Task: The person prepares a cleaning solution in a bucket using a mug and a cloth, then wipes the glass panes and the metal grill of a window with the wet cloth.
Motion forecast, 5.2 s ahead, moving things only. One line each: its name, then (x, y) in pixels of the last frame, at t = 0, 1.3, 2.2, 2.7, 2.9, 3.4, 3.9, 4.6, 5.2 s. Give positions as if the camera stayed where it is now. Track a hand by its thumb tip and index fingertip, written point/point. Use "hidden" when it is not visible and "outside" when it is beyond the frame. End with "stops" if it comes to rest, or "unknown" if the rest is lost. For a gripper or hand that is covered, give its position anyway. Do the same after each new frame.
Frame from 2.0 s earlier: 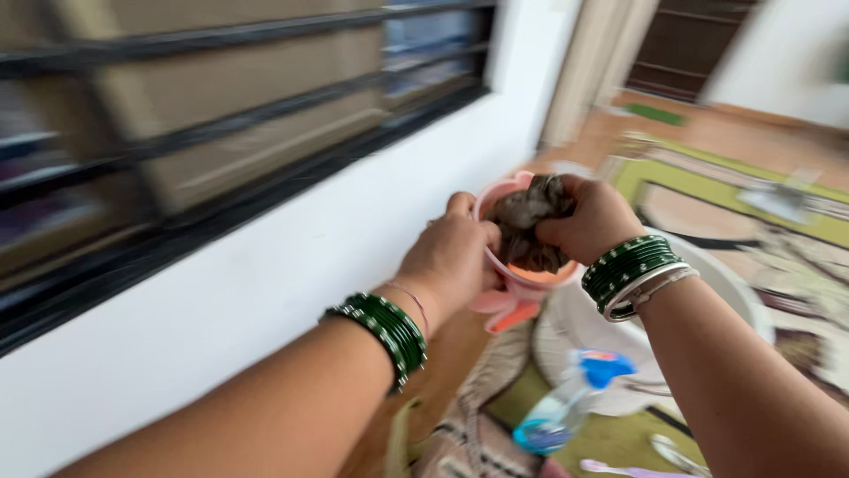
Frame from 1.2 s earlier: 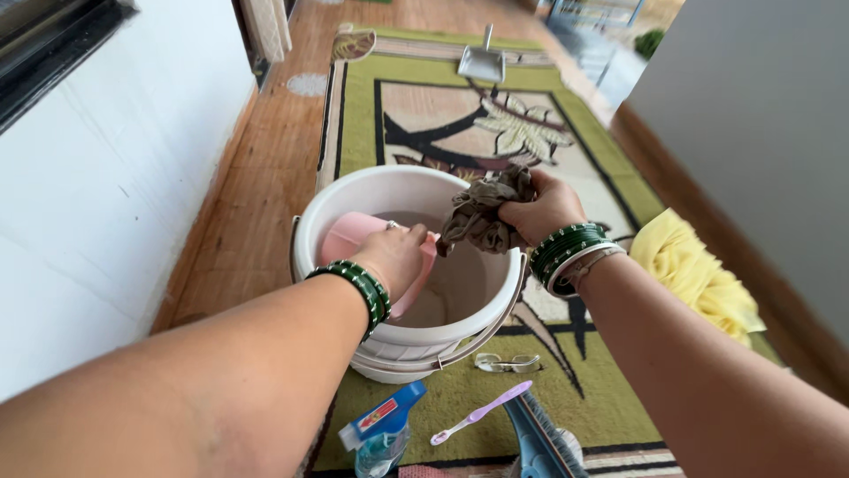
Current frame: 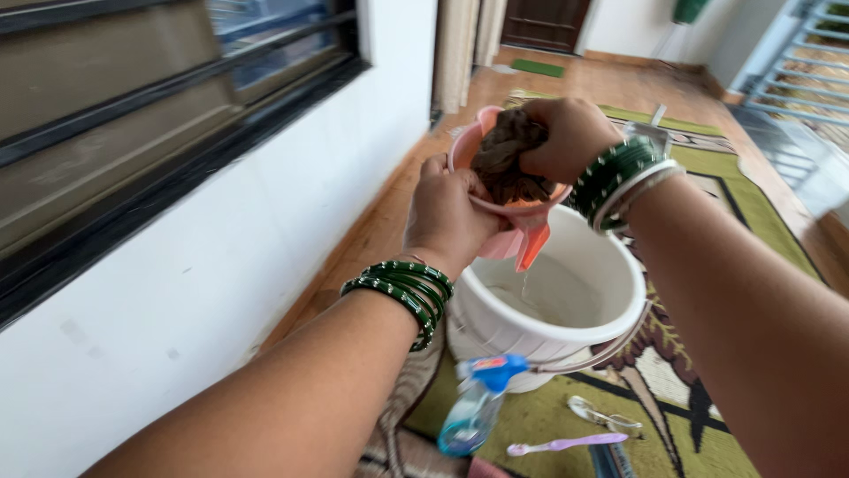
pink plastic mug: (507, 199) outside outside outside stops
grey-brown cleaning cloth: (509, 154) outside outside outside (424, 466) outside (416, 432) (416, 441) outside
left hand: (512, 218)/(486, 199) outside outside outside/(393, 453) outside/(393, 452) (408, 417)/(397, 422) (400, 452)/(393, 436) (423, 428)/(419, 390) outside/(388, 469)
right hand: (522, 162)/(519, 123) (423, 445)/(411, 434) outside/(415, 467) (437, 434)/(431, 424) (431, 407)/(430, 399) outside/(417, 439) (429, 420)/(428, 403) (426, 388)/(413, 355) outside/(423, 461)

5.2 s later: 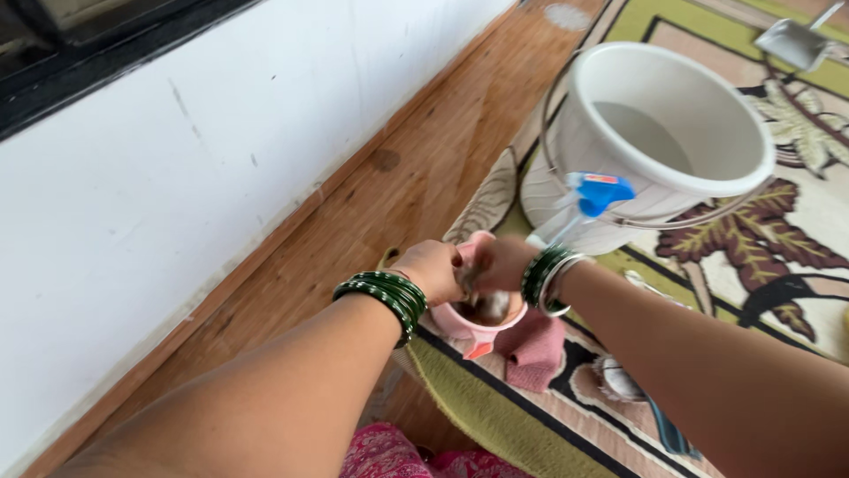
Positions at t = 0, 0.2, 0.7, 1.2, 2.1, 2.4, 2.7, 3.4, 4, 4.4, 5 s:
grey-brown cleaning cloth: (478, 292) (459, 291) (475, 306) (531, 229) (520, 231) (552, 196) (557, 181) (468, 299) (492, 270) (542, 179) (517, 238)
left hand: (461, 298)/(457, 265) (451, 306)/(451, 278) (457, 301)/(462, 270) (523, 251)/(535, 228) (534, 181)/(524, 179) (534, 217)/(529, 210) (540, 184)/(521, 197) (460, 287)/(460, 266) (476, 298)/(462, 251) (503, 284)/(494, 258) (546, 185)/(534, 202)
right hand: (477, 289)/(483, 275) (463, 294)/(456, 290) (469, 296)/(464, 292) (555, 169)/(547, 148) (548, 181)/(537, 157) (604, 74)/(574, 81) (615, 88)/(590, 84) (478, 299)/(463, 279) (508, 262)/(490, 243) (608, 29)/(593, 64) (490, 295)/(479, 266)

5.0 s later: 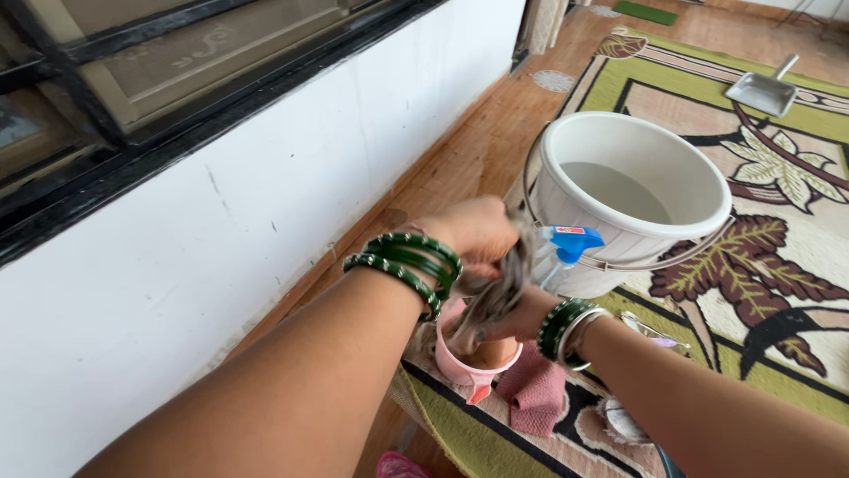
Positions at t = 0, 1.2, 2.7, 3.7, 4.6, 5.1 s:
grey-brown cleaning cloth: (500, 285) (506, 281) hidden (473, 311) hidden hidden
left hand: (515, 239)/(509, 254) (448, 274)/(466, 255) (444, 259)/(495, 283) (477, 285)/(485, 298) (505, 206)/(491, 237) (515, 221)/(493, 255)
right hand: (483, 339)/(472, 313) (511, 292)/(501, 315) (478, 274)/(471, 270) (488, 338)/(478, 260) (487, 263)/(490, 230) (485, 282)/(488, 257)

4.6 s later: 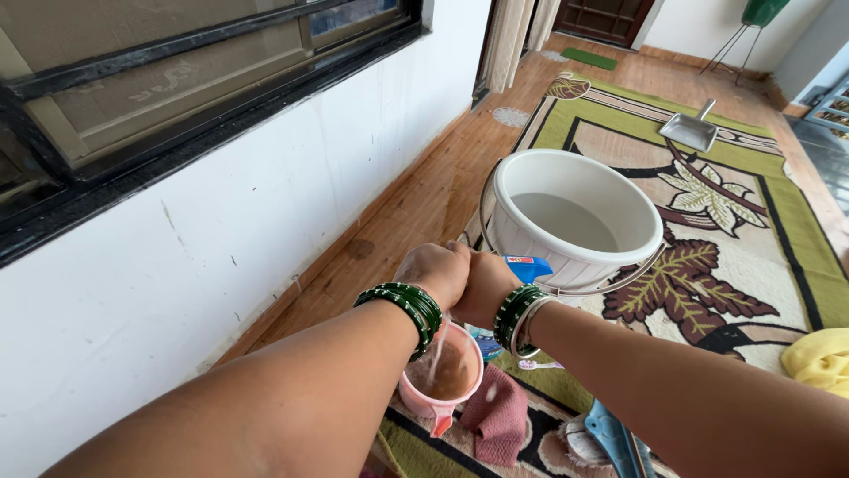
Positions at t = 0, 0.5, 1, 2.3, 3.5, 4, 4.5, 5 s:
grey-brown cleaning cloth: hidden hidden (441, 299) (100, 183) (106, 72) (136, 81) (175, 126) (237, 36)
left hand: (456, 241)/(446, 271) (465, 256)/(447, 289) (433, 256)/(416, 290) (36, 125)/(48, 131) (26, 138)/outside (30, 129)/outside (135, 62)/outside (150, 87)/(96, 44)
right hand: (443, 297)/(445, 264) (441, 315)/(444, 290) (434, 322)/(427, 276) (95, 130)/(106, 118) (130, 92)/(121, 72) (130, 64)/(134, 58) (146, 81)/(120, 54) (242, 32)/(235, 17)

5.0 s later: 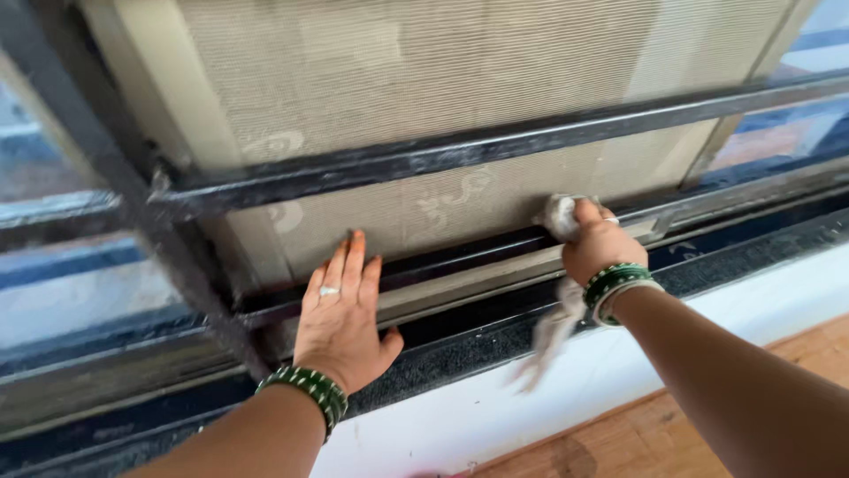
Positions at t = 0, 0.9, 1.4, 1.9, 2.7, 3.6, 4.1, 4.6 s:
grey-brown cleaning cloth: (564, 246) (470, 268) (608, 228) (666, 207) (679, 251) (606, 265) (675, 226) (738, 189)
left hand: (399, 334)/(370, 255) (454, 303)/(434, 230) (589, 273)/(564, 209) (662, 234)/(620, 200) (688, 117)/(704, 130) (618, 233)/(598, 190) (661, 219)/(647, 164) (724, 167)/(718, 159)
right hand: (575, 245)/(575, 216) (497, 273)/(475, 228) (636, 235)/(622, 199) (701, 201)/(667, 172) (667, 299)/(638, 264) (594, 240)/(583, 213) (627, 224)/(617, 200) (752, 200)/(737, 165)

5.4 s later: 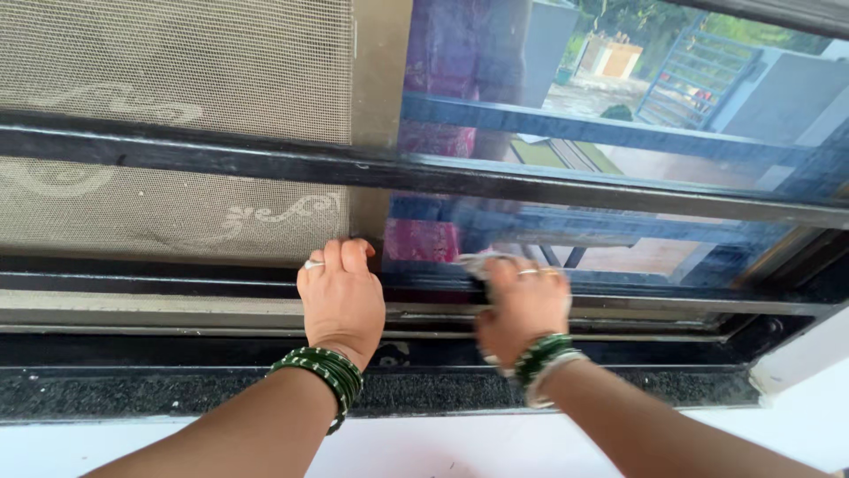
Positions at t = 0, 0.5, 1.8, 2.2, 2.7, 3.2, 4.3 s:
grey-brown cleaning cloth: (486, 268) (442, 327) (750, 312) (794, 301) outside (612, 181) outside
left hand: (366, 272)/(365, 249) (438, 289)/(433, 253) (678, 321)/(674, 278) (683, 335)/(679, 277) (696, 319)/(705, 286) (527, 235)/(554, 141) (837, 271)/outside
right hand: (492, 315)/(496, 268) (446, 309)/(440, 261) (761, 322)/(765, 276) (787, 333)/(816, 288) (844, 285)/outside (585, 233)/(588, 166) outside

